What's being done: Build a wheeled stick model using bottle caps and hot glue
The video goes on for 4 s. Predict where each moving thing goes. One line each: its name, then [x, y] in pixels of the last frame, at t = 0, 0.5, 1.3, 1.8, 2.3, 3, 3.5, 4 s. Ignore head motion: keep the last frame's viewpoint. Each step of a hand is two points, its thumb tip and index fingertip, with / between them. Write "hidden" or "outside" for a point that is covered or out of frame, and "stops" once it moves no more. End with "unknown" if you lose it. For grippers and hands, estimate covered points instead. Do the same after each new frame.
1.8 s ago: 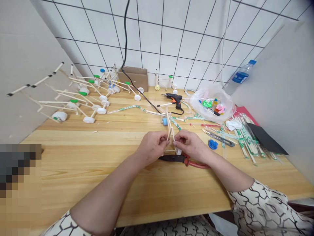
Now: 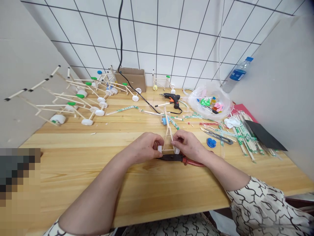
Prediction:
left hand: [162, 155]/[163, 152] [162, 155]/[163, 152] [163, 155]/[163, 152] [163, 155]/[165, 150] [162, 155]/[163, 147] [167, 143]/[165, 147] stops

